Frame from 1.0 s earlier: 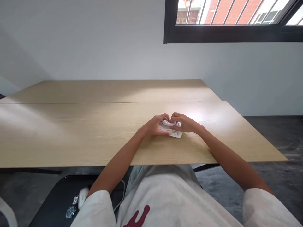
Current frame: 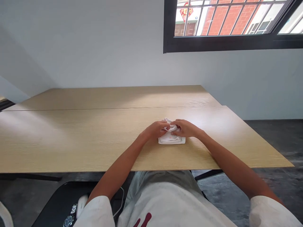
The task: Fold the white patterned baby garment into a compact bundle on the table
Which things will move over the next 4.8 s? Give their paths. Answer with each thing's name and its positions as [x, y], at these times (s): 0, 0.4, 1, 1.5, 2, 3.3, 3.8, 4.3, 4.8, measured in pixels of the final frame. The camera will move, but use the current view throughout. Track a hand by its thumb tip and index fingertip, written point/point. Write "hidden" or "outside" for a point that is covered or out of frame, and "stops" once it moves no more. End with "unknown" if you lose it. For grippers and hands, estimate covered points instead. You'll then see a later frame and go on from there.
white patterned baby pants: [171, 134] [173, 131] [167, 101] [168, 99] [167, 141] [154, 121] [169, 134] [152, 124] [152, 120]
left hand: [166, 131]/[168, 132] [167, 123]/[164, 123] [152, 69]/[150, 66] [148, 115]/[155, 109] [161, 145]/[159, 137] [137, 131]/[138, 131] [150, 152]/[152, 153] [131, 130]/[131, 128] unknown
right hand: [172, 134]/[170, 127] [176, 125]/[182, 119] [189, 74]/[188, 67] [197, 123]/[189, 116] [180, 134]/[175, 131] [187, 127]/[184, 123] [199, 122]/[197, 123] [184, 133]/[182, 134] [178, 120]/[176, 123]

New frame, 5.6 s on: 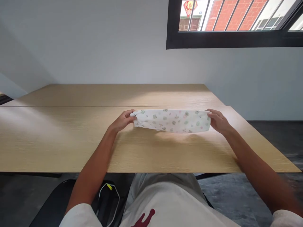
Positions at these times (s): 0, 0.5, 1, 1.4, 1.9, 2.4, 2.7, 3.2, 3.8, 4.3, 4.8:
white patterned baby pants: [171, 120] [164, 121] [164, 122] [163, 122] [164, 123] [164, 123] [165, 123] [165, 129] [172, 145] stops
left hand: [139, 119]/[138, 118] [140, 123]/[143, 118] [138, 125]/[143, 120] [156, 126]/[157, 119] [164, 124]/[163, 116] [155, 126]/[150, 117] [154, 126]/[151, 117] [146, 124]/[149, 119] [163, 143]/[172, 136] [155, 127]/[160, 130] [168, 148]/[175, 140]
right hand: [205, 113]/[203, 117] [188, 116]/[190, 111] [186, 119]/[185, 118] [179, 121]/[178, 117] [162, 122]/[159, 116] [179, 123]/[181, 114] [183, 124]/[183, 116] [190, 132]/[189, 133] [176, 132]/[178, 132] [171, 127]/[177, 130] [172, 127]/[172, 124]

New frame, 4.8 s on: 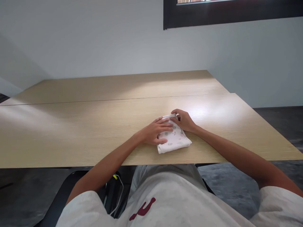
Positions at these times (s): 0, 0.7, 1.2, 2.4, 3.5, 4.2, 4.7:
white patterned baby pants: [174, 136] [162, 122] [163, 120] [159, 112] [163, 117] [162, 118] [165, 116]
left hand: [167, 140]/[175, 131] [156, 126]/[156, 120] [156, 124]/[157, 120] [142, 118]/[149, 111] [151, 121]/[155, 122] [151, 128]/[157, 124] [154, 122]/[158, 120]
right hand: [172, 118]/[172, 115] [171, 123]/[176, 127] [172, 125]/[174, 123] [173, 126]/[175, 127] [177, 125]/[171, 125] [176, 123]/[172, 124] [176, 117]/[176, 118]

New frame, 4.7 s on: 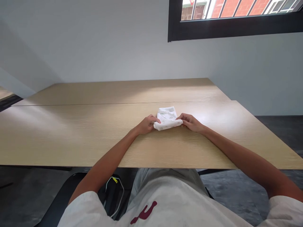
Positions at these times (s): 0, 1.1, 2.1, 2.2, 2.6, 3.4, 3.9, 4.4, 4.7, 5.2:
white patterned baby pants: [168, 120] [167, 120] [167, 125] [167, 125] [166, 126] [168, 140] [165, 125] [167, 122] stops
left hand: [157, 126]/[161, 124] [162, 119]/[161, 117] [163, 126]/[160, 121] [161, 126]/[159, 120] [162, 125]/[161, 119] [167, 140]/[168, 134] [163, 131]/[166, 122] [165, 136]/[167, 135] [162, 129]/[165, 129] [164, 130]/[164, 132]
right hand: [179, 121]/[178, 122] [178, 124]/[176, 121] [176, 123]/[179, 112] [176, 123]/[179, 111] [176, 126]/[175, 116] [175, 137]/[170, 132] [172, 147]/[163, 131] [172, 143]/[167, 123] [173, 133]/[169, 128] [174, 133]/[173, 134]

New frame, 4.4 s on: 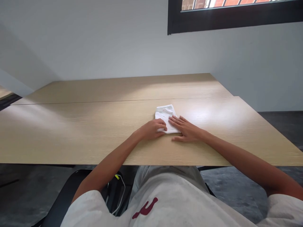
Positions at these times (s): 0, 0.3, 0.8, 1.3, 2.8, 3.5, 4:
white patterned baby pants: [167, 119] [168, 117] [168, 118] [169, 126] [165, 122] [165, 134] [171, 137]
left hand: [165, 133]/[167, 133] [163, 126]/[165, 126] [164, 128]/[164, 129] [165, 144]/[170, 141] [148, 123]/[158, 124] [165, 134]/[169, 124] [166, 140]/[175, 138]
right hand: [173, 140]/[168, 120] [174, 131]/[170, 125] [175, 130]/[174, 131] [175, 142]/[175, 143] [175, 134]/[171, 123] [169, 153]/[167, 145] [177, 135]/[173, 134]

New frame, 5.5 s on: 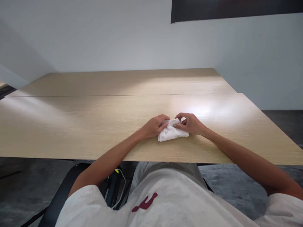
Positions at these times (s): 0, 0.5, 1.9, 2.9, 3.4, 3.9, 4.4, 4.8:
white patterned baby pants: [172, 131] [173, 134] [170, 114] [168, 117] [167, 117] [167, 117] [168, 119] [172, 124]
left hand: [168, 124]/[171, 121] [169, 129]/[173, 123] [163, 122]/[168, 117] [167, 128]/[170, 114] [168, 133]/[170, 112] [168, 130]/[172, 114] [163, 128]/[172, 115] [164, 127]/[176, 123]
right hand: [174, 125]/[176, 122] [176, 126]/[178, 125] [178, 123]/[177, 121] [173, 131]/[169, 128] [173, 136]/[166, 129] [171, 139]/[165, 131] [173, 132]/[168, 130] [179, 124]/[176, 120]

